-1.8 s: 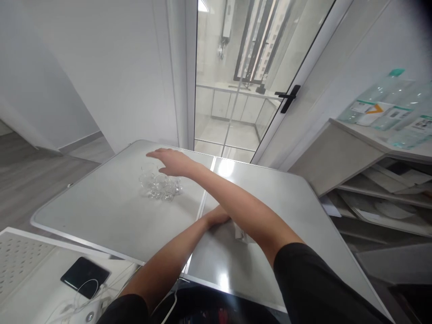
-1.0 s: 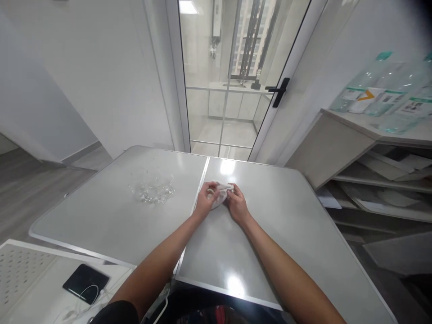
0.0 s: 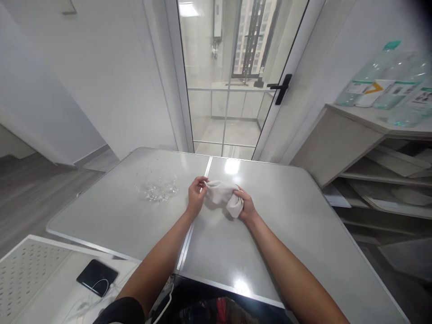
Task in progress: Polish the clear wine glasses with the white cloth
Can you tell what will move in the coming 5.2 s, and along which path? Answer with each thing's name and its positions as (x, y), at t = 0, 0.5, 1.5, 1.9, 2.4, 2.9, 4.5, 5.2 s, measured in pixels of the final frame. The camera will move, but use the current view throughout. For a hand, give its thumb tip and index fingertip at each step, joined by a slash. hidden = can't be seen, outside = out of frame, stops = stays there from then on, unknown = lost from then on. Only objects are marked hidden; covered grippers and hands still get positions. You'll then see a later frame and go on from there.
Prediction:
white cloth: (225, 197) (223, 197) (216, 208) (228, 196) (226, 193) (230, 198) (233, 197) (229, 203)
clear wine glass: hidden hidden (215, 187) (208, 191) (216, 190) (225, 197) (226, 197) (223, 202)
left hand: (207, 186)/(206, 181) (181, 180)/(167, 173) (213, 187)/(210, 180) (202, 183)/(207, 178) (217, 194)/(215, 182) (225, 207)/(224, 193) unknown
right hand: (232, 192)/(230, 189) (232, 190)/(229, 187) (220, 197)/(227, 200) (238, 185)/(237, 186) (234, 194)/(231, 192) (230, 206)/(231, 181) (230, 202)/(234, 184) (233, 207)/(224, 195)

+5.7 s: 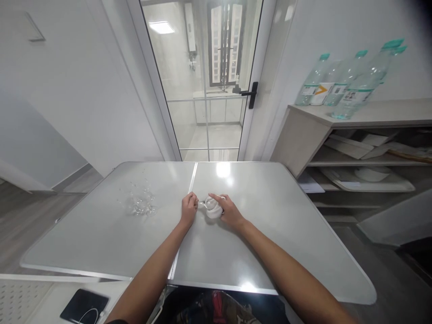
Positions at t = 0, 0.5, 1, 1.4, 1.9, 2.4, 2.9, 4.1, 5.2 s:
white cloth: (214, 208) (220, 202) (221, 199) (214, 207) (214, 208) (216, 201) (212, 199) (205, 201) (214, 207)
right hand: (214, 212)/(209, 195) (215, 202)/(217, 188) (218, 198)/(220, 188) (214, 212)/(211, 196) (214, 213)/(210, 196) (214, 205)/(217, 189) (214, 209)/(213, 192) (212, 215)/(213, 195) (214, 211)/(209, 199)

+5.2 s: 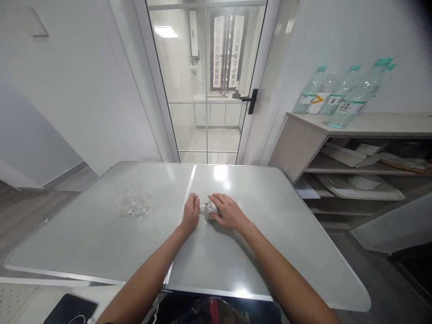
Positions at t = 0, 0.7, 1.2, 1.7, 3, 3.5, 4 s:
white cloth: (213, 210) (216, 207) (209, 207) (209, 214) (210, 215) (223, 202) (225, 204)
clear wine glass: (209, 209) (211, 206) (219, 196) (206, 201) (205, 201) (203, 196) (213, 205)
left hand: (202, 199)/(199, 204) (201, 195)/(199, 203) (214, 206)/(214, 210) (204, 197)/(209, 195) (202, 197)/(207, 193) (204, 202)/(196, 189) (217, 218)/(211, 202)
right hand: (213, 214)/(208, 202) (212, 212)/(212, 197) (211, 200)/(215, 197) (207, 206)/(204, 210) (206, 207)/(207, 212) (225, 191)/(221, 193) (221, 197)/(222, 198)

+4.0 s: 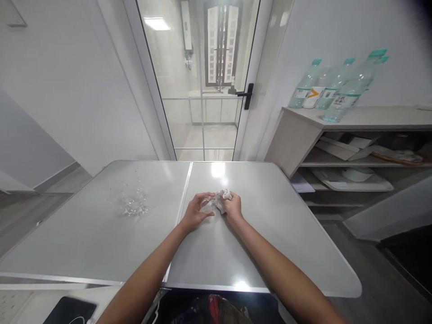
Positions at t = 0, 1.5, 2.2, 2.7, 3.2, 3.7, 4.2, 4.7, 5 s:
white cloth: (222, 201) hidden (220, 204) (220, 204) (224, 194) (215, 205) (220, 200) (207, 217) (207, 214)
clear wine glass: (210, 202) (209, 207) (208, 205) (206, 202) (203, 197) (198, 194) (194, 196) (198, 196) (200, 193)
left hand: (214, 215)/(208, 199) (215, 218)/(210, 200) (213, 216)/(207, 198) (211, 214)/(206, 196) (201, 200)/(198, 186) (193, 194)/(196, 187) (195, 195)/(188, 182) (205, 199)/(197, 187) (203, 197)/(196, 183)

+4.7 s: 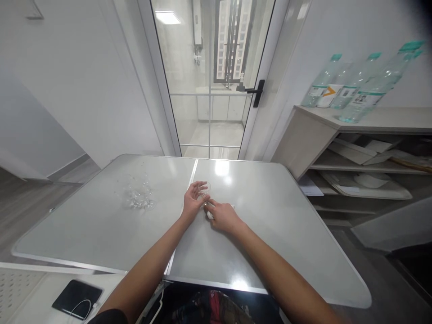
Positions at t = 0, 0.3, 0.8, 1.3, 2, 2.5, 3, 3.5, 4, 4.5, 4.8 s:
white cloth: (211, 214) (211, 212) (222, 199) (223, 200) (217, 201) (213, 213) (218, 199) (223, 194) (213, 193) (236, 189) (220, 191)
clear wine glass: (203, 193) (205, 190) (224, 177) stops
clear wine glass: hidden hidden hidden hidden (198, 191) (205, 198) (204, 197) (207, 194) (208, 197) stops
left hand: (209, 196)/(202, 183) (208, 194)/(201, 180) (172, 182)/(165, 175) (157, 184)/(141, 178) (190, 188)/(189, 190) (211, 197)/(207, 188) (212, 197)/(209, 194) (209, 197)/(206, 191) (211, 204)/(206, 202) (211, 203)/(208, 193) (210, 204)/(209, 193)
right hand: (213, 218)/(206, 210) (215, 215)/(207, 205) (225, 203)/(221, 193) (225, 203)/(222, 195) (214, 201)/(216, 186) (209, 203)/(208, 208) (224, 189)/(218, 189) (228, 190)/(225, 187) (222, 195)/(221, 185) (238, 185)/(237, 187) (219, 196)/(220, 188)

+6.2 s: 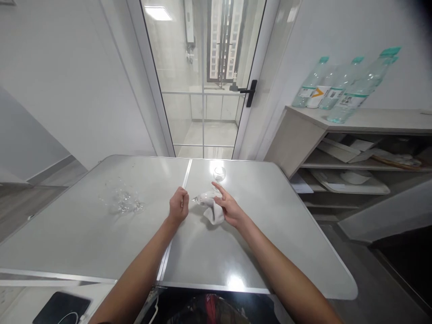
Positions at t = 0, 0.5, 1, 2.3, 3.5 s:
left hand: (187, 194)/(187, 199) (189, 192)/(188, 197) (191, 190)/(190, 197) (192, 195)/(188, 201) (196, 201)/(189, 201)
right hand: (213, 199)/(212, 183) (212, 200)/(213, 183) (213, 199)/(212, 186) (210, 199)/(210, 186) (210, 204)/(207, 192)

